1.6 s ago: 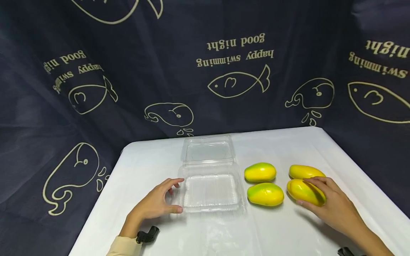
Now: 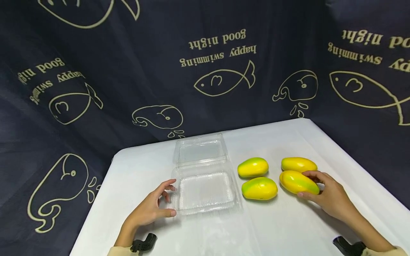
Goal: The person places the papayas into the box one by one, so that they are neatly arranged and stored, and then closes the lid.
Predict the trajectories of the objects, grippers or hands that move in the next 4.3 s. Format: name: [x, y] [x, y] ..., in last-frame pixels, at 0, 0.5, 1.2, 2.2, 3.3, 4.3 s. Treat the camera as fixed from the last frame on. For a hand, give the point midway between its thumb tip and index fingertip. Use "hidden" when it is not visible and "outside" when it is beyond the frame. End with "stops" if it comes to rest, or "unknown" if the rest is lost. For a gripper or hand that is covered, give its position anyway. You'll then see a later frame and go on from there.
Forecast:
yellow-green papaya: [299, 183] [298, 184] [292, 177] [254, 165] [212, 180] [195, 194]
right hand: [302, 184] [300, 185] [295, 178] [256, 167] [213, 181] [195, 195]

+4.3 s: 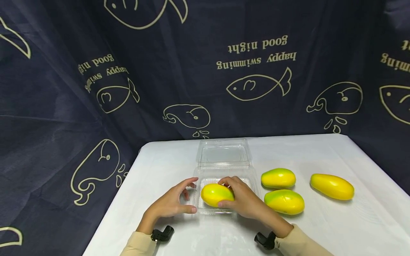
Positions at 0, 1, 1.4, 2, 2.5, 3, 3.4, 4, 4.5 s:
right hand: [218, 196] [215, 199] [216, 198] [223, 187] [252, 172] [271, 178] [281, 185] [284, 193] [285, 197]

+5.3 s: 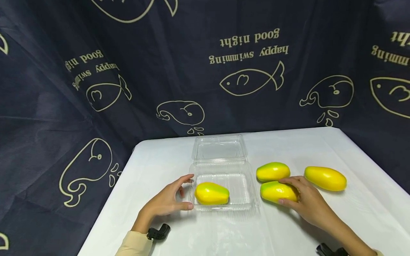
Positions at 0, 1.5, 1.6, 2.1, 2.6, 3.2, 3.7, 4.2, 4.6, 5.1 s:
yellow-green papaya: [279, 193] [275, 181] [273, 178] [251, 171] [233, 169] [213, 171] [213, 172] [212, 175] stops
right hand: [280, 192] [277, 181] [274, 178] [253, 171] [235, 168] [215, 169] [214, 169] [213, 173] stops

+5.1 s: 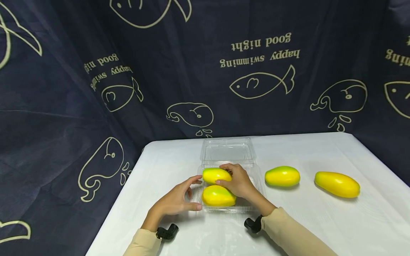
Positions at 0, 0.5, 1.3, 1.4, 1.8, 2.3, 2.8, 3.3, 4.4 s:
right hand: [219, 175] [218, 176] [226, 172] [227, 170] [235, 167] [247, 164] [265, 166] [275, 170] [281, 175]

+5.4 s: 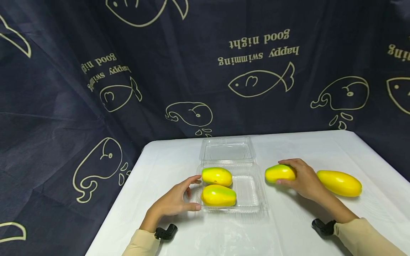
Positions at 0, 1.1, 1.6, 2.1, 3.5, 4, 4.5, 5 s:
yellow-green papaya: [281, 174] [274, 164] [268, 162] [258, 163] [234, 171] [235, 171] [237, 171] [239, 172]
right hand: [279, 173] [273, 161] [268, 159] [258, 159] [235, 168] [235, 170] [238, 172] [240, 173]

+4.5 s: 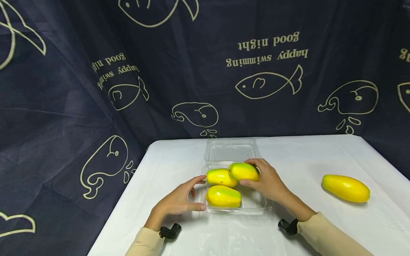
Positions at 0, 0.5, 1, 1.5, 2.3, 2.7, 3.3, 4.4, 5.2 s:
yellow-green papaya: [244, 172] [246, 173] [247, 175] [247, 174] [247, 175] [247, 179] [248, 184] stops
right hand: [244, 173] [246, 175] [247, 176] [247, 174] [246, 173] [245, 174] [246, 177] [279, 167] [312, 169]

